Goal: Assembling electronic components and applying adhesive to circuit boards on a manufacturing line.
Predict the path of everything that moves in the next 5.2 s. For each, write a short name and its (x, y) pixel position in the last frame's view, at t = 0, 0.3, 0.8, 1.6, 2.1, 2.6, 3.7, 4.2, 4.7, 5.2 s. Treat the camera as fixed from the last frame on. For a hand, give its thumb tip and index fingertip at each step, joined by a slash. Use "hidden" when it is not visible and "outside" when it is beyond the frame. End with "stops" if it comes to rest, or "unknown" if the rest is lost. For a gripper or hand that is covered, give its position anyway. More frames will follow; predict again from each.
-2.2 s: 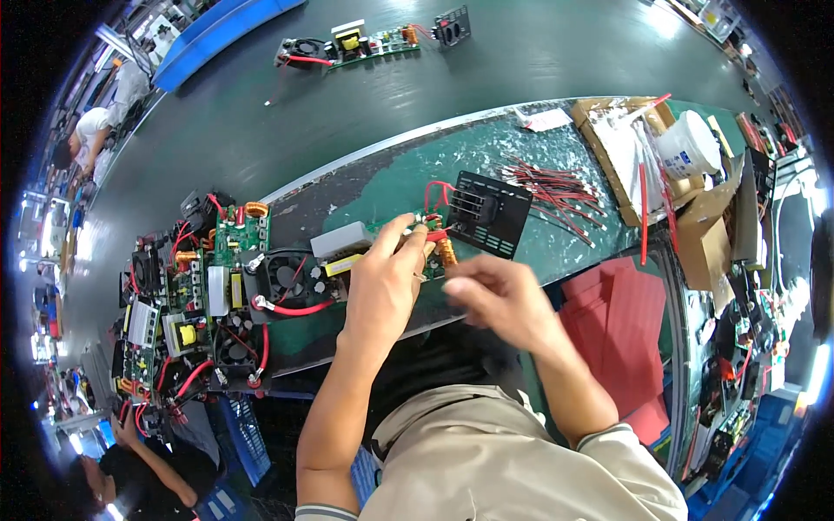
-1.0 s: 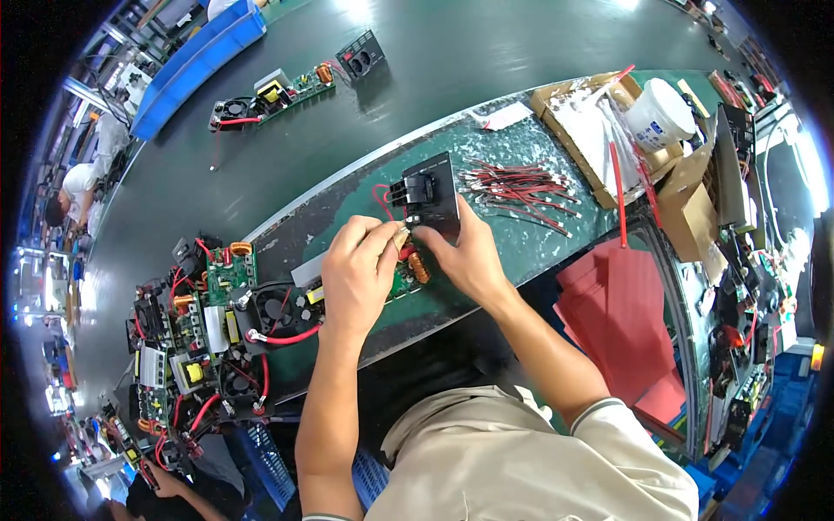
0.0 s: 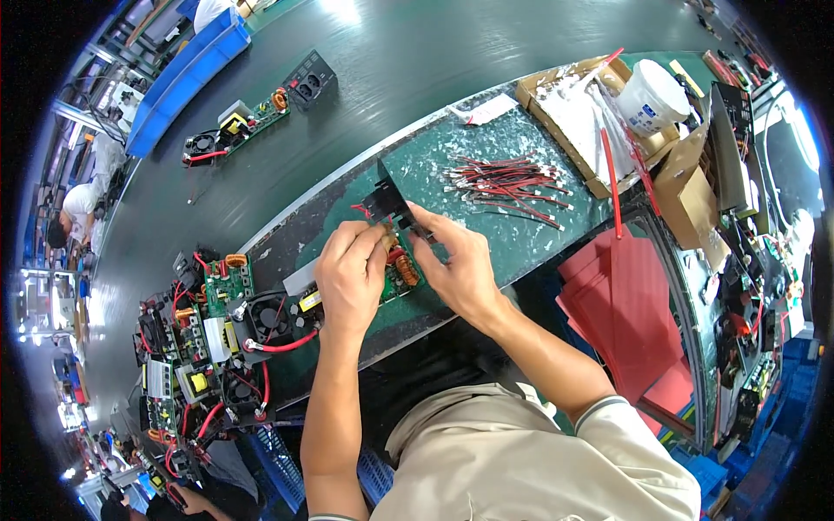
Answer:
long red-handled brush: (611, 178) (611, 178) (611, 178) (611, 178) (633, 150) (641, 170) (634, 170) (513, 262) (484, 309) (464, 312)
left hand: (381, 243)/(380, 231) (390, 236)/(383, 224) (381, 310)/(338, 258) (374, 302)/(325, 259) (372, 314)/(300, 285) (371, 311)/(305, 283) unknown
right hand: (417, 244)/(411, 206) (418, 224)/(416, 206) (408, 301)/(385, 241) (396, 298)/(384, 245) (637, 164)/(655, 150) (615, 147)/(617, 145) (611, 155)/(607, 144) (516, 273)/(503, 253) (449, 306)/(430, 294) (420, 307)/(403, 303)

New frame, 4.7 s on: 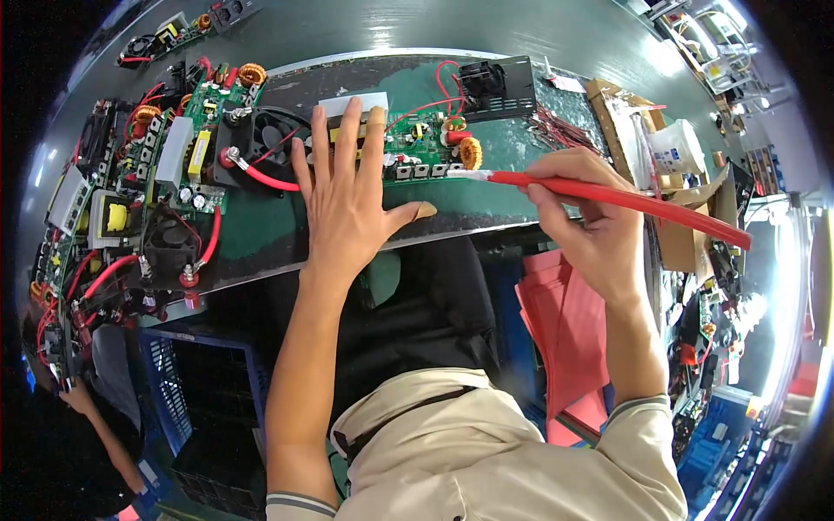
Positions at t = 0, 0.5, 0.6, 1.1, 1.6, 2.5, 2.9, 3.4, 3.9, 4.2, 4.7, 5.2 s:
green circuit board assembly with fan and black socket panel: (386, 141) (384, 144) (385, 142) (383, 145) (384, 141) (396, 134) (396, 134) outside outside stops
green circuit board assembly with black fan and terminal plate: (177, 35) (177, 35) (177, 35) (177, 35) (177, 35) (177, 35) (177, 35) (177, 35) (177, 35) (97, 71) hidden (443, 98)
long red-handled brush: (606, 195) (578, 194) (584, 186) (549, 185) (596, 181) (551, 181) (641, 188) (632, 171) stops
left hand: (429, 209)/(375, 113) (426, 205)/(380, 111) (425, 204)/(379, 110) (425, 205)/(377, 109) (428, 203)/(376, 100) (297, 135)/(237, 73) (273, 141)/(245, 66) outside (127, 82)/(123, 55) (99, 67)/(100, 66) unknown
right hand: (539, 194)/(533, 170) (502, 186)/(495, 169) (504, 177)/(499, 162) (469, 185)/(460, 168) (522, 171)/(518, 157) (483, 180)/(482, 163) (643, 171)/(649, 156) (648, 188)/(648, 163) (359, 209)/(353, 163) (369, 221)/(360, 174) (372, 34)/(318, 83) (486, 63)/(437, 49)

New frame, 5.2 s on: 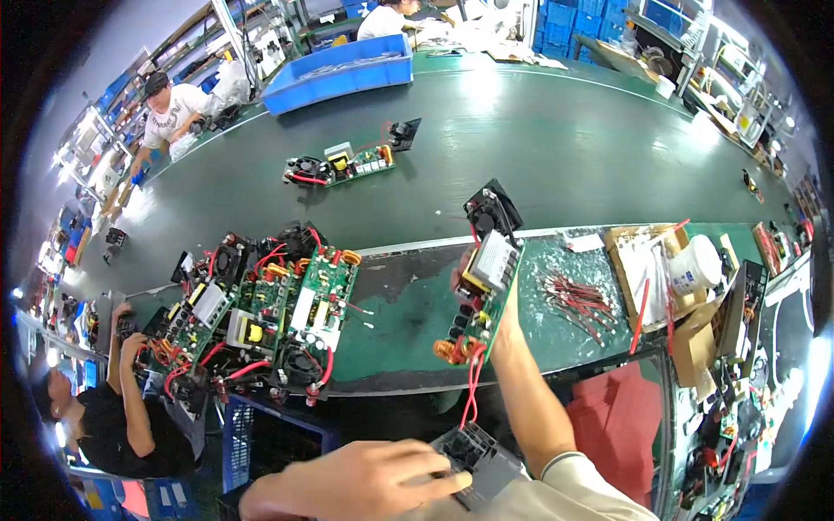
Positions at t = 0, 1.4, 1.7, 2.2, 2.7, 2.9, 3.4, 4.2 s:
green circuit board assembly with black fan and terminal plate: (482, 289) (462, 315) (463, 317) (463, 317) (464, 321) (462, 321) (464, 319) (467, 316)
left hand: (421, 502)/(441, 483) (415, 246)/(414, 222) (423, 265)/(421, 255) (436, 273)/(436, 260) (453, 272)/(446, 261) (457, 267)/(443, 257) (458, 265)/(442, 254) (454, 261)/(458, 234)
right hand: (518, 248)/(481, 244) (472, 259)/(473, 247) (471, 261)/(473, 242) (471, 258)/(476, 237) (474, 266)/(489, 235) (473, 271)/(486, 237) stops

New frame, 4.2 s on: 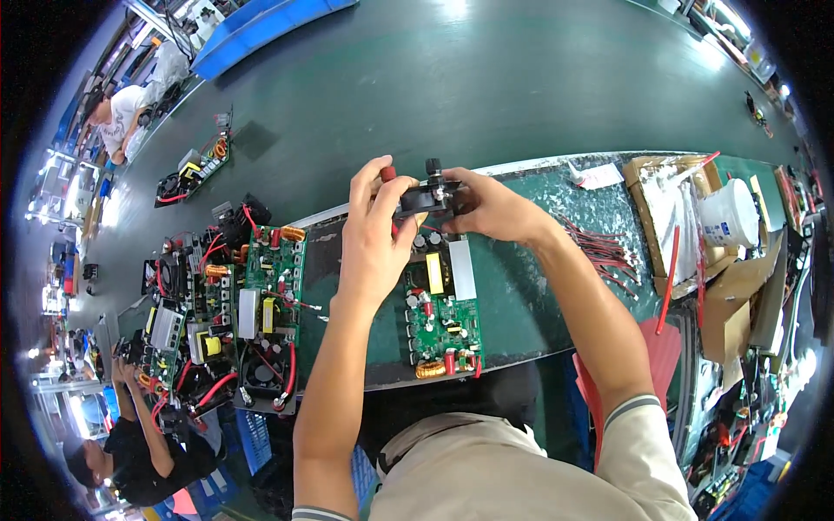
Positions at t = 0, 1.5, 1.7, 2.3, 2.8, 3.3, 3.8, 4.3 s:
green circuit board assembly with black fan and terminal plate: (442, 287) (436, 290) (436, 288) (442, 289) (430, 284) (464, 282) stops
left hand: (414, 218)/(412, 184) (398, 234)/(391, 203) (398, 208)/(391, 172) (411, 220)/(412, 180) (410, 212)/(410, 172) (442, 207)/(442, 176) (442, 194)/(439, 169) (440, 193)/(438, 165)
right hand: (448, 229)/(432, 185) (438, 202)/(411, 177) (444, 203)/(414, 183) (459, 218)/(458, 218) (471, 220)/(459, 218) (502, 206)/(492, 198) (493, 214)/(485, 205) (494, 209)/(487, 204)

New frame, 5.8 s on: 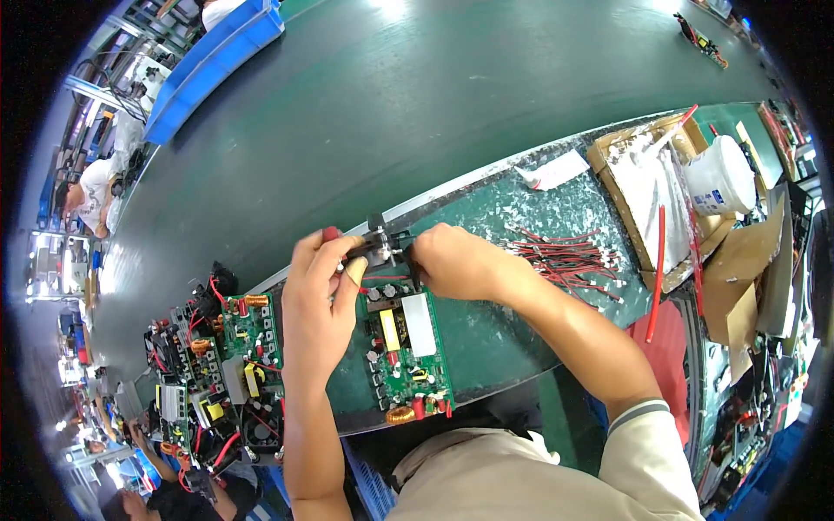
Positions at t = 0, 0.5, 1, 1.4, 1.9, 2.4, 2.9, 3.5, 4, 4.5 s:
green circuit board assembly with black fan and terminal plate: (401, 336) (406, 336) (413, 344) (418, 343) (417, 345) (411, 358) (420, 365) (420, 365) (408, 338) (406, 338)
white adhesive tube with nozzle: (556, 171) (556, 171) (556, 171) (556, 171) (556, 171) (544, 173) (482, 212) (488, 266) (544, 244) (507, 277)
left hand: (357, 265)/(353, 241) (393, 313)/(408, 233) (402, 329)/(411, 267) (403, 325)/(412, 270) (402, 321)/(411, 264) (411, 322)/(413, 256) (452, 235)/(380, 179) (445, 295)/(349, 204) (385, 265)/(352, 210) (410, 331)/(407, 256)
right hand: (426, 270)/(425, 268) (426, 266)/(416, 262) (428, 267)/(418, 265) (425, 267)/(422, 263) (421, 266)/(422, 265) (545, 179)/(552, 149) (475, 260)/(467, 239) (445, 264)/(423, 254) (504, 240)/(494, 223) (476, 268)/(471, 250)

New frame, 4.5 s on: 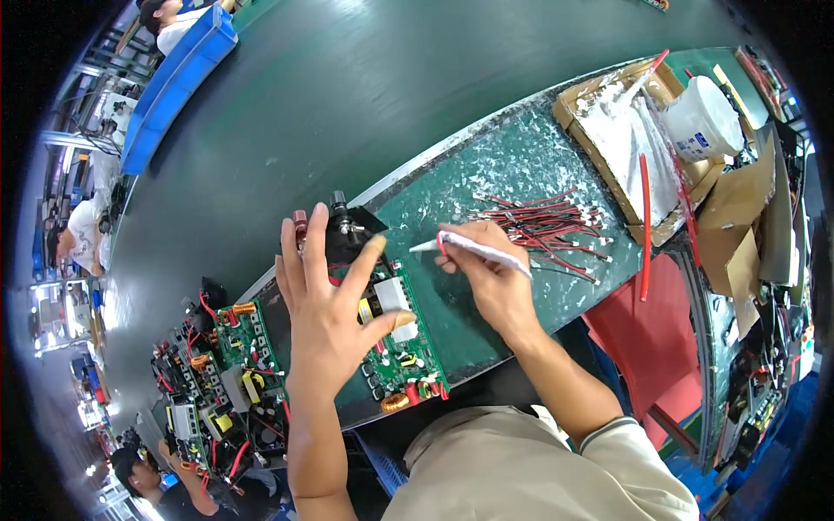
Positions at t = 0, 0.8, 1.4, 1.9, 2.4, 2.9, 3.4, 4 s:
green circuit board assembly with black fan and terminal plate: (388, 326) (389, 322) (394, 315) (393, 316) (378, 314) (373, 317) (373, 317) (379, 303)
white adhesive tube with nozzle: (480, 250) (447, 296) (449, 295) (443, 300) (501, 135) (496, 148) stops
left hand: (391, 318)/(375, 244) (408, 319)/(385, 244) (415, 319)/(389, 245) (413, 320)/(390, 245) (367, 281)/(328, 228) (363, 370)/(333, 347) (369, 374)/(342, 348) (294, 264)/(267, 236)
right hand: (448, 245)/(441, 227) (445, 286)/(429, 253) (450, 277)/(435, 255) (440, 290)/(436, 258) (490, 156)/(499, 149) (534, 217)/(550, 171) (466, 323)/(460, 296) (503, 360)/(524, 329)

